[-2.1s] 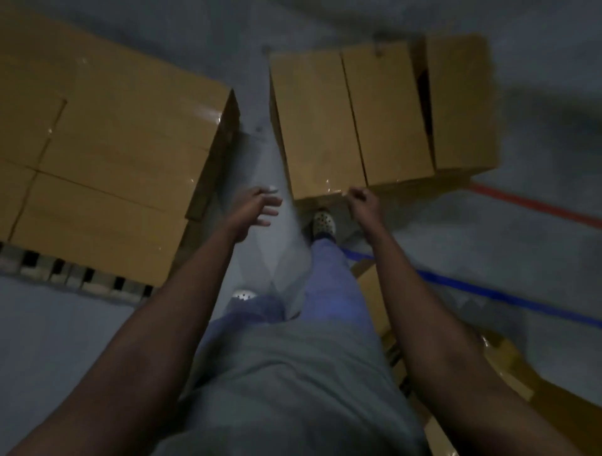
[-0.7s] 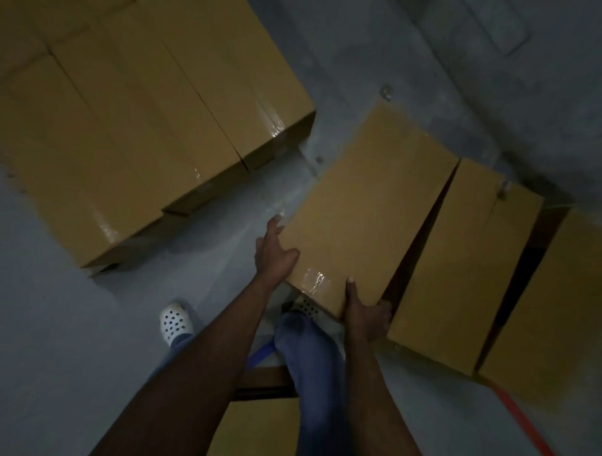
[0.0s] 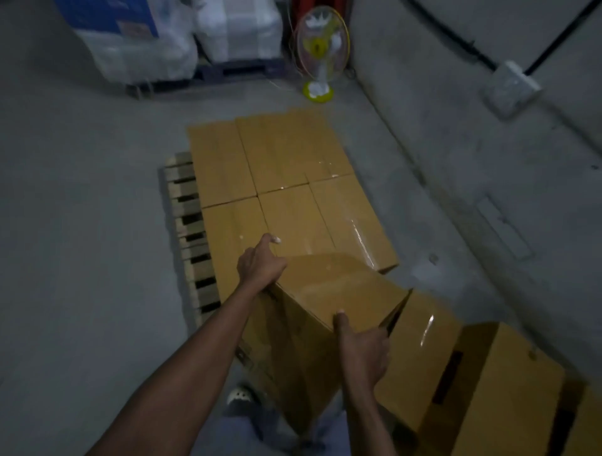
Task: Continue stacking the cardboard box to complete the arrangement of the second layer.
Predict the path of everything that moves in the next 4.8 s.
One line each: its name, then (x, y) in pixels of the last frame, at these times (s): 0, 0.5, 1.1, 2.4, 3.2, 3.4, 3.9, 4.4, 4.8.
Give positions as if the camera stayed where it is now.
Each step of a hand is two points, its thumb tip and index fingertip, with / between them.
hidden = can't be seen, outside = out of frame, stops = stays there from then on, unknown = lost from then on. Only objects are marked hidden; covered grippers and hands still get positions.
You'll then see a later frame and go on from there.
brown cardboard box: (320, 315) (237, 200) (213, 141) (215, 155) (212, 139) stops
brown cardboard box with torn tape: (499, 395) (499, 395) (499, 395) (499, 395) (499, 395) (499, 395) (499, 395) (510, 416) (508, 412)
left hand: (280, 264)/(280, 243) (187, 194)/(182, 179) (187, 173)/(179, 161) (194, 186)/(179, 177) (256, 237)/(253, 227) (304, 270)/(306, 260) (421, 396)/(422, 385) outside/(468, 425) outside/(460, 422)
right hand: (340, 311)/(373, 328) (244, 203)/(283, 213) (238, 156)/(250, 151) (244, 171)/(244, 165) (323, 238)/(329, 237) (385, 292)/(390, 291) (476, 447)/(480, 447) outside outside

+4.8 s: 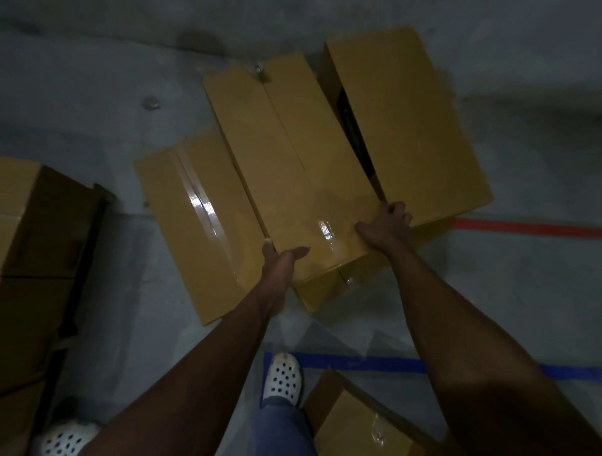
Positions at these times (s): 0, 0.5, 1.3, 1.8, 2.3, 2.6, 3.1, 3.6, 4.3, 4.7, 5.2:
brown cardboard box with torn tape: (296, 165) (230, 209) outside outside outside outside outside outside outside outside outside
left hand: (308, 247)/(268, 240) (141, 232)/(94, 212) unknown
right hand: (355, 222)/(384, 206) (251, 225)/(285, 234) unknown

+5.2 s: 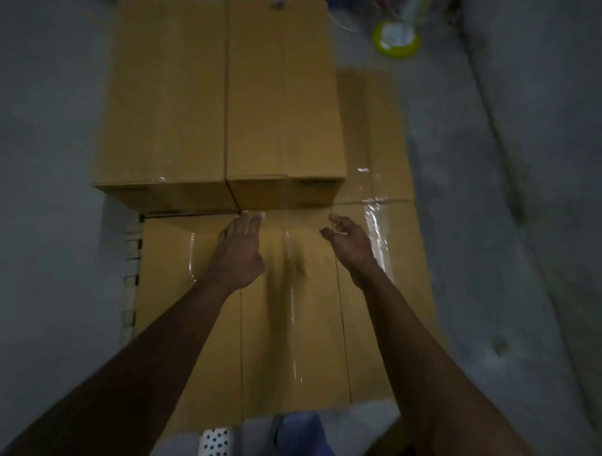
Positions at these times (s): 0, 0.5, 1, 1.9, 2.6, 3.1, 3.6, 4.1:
left hand: (257, 259)/(259, 214) outside/(357, 432) outside outside outside unknown
right hand: (320, 230)/(326, 219) outside outside outside outside unknown

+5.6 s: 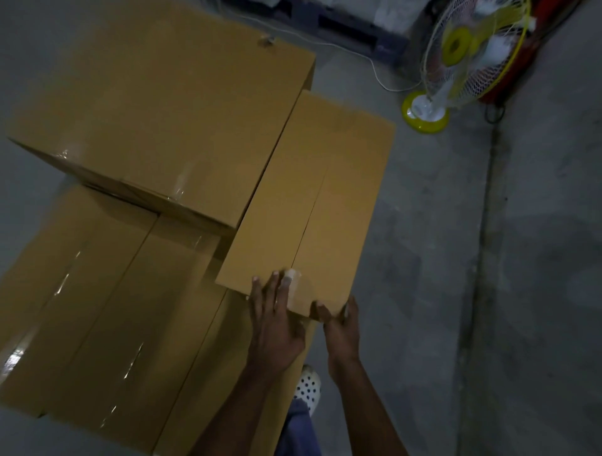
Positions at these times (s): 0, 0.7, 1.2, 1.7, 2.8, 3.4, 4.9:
brown cardboard box: (310, 202) (322, 171) (324, 165) (326, 164) (323, 163) (326, 165) hidden
left hand: (301, 326)/(286, 274) (296, 286)/(282, 233) (300, 276)/(285, 220) (280, 257)/(251, 202) (257, 282)/(254, 233) (261, 298)/(266, 240) outside
right hand: (319, 302)/(343, 288) (327, 261)/(345, 249) (332, 247)/(350, 239) (332, 258)/(359, 242) (332, 261)/(366, 255) (321, 278)/(343, 263) outside

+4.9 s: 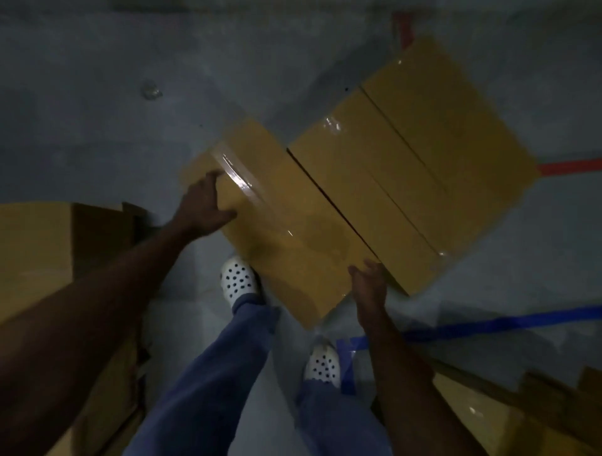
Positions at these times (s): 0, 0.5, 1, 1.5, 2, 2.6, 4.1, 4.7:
brown cardboard box with glossy tape: (280, 224) (275, 224) (85, 274) hidden hidden hidden outside outside
left hand: (239, 217)/(218, 178) (227, 170)/(201, 141) outside outside unknown

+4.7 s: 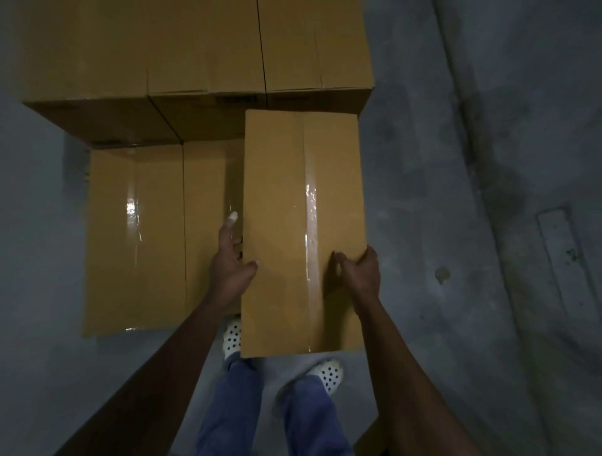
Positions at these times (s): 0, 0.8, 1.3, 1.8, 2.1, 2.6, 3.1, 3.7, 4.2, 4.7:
brown cardboard box with glossy tape: (303, 230) (329, 209) (328, 206) (329, 207) (326, 205) (326, 201) (341, 241) stops
left hand: (260, 261)/(232, 217) (289, 251)/(276, 204) (288, 250)/(275, 203) (295, 252)/(273, 208) (290, 241)/(272, 196) (291, 245)/(279, 202) (363, 364)/(383, 333) outside outside outside
right hand: (335, 248)/(362, 247) (359, 221)/(385, 220) (365, 216)/(383, 213) (355, 245)/(388, 236) (371, 267)/(410, 270) (365, 269)/(398, 266) (402, 379)/(425, 380) outside outside outside

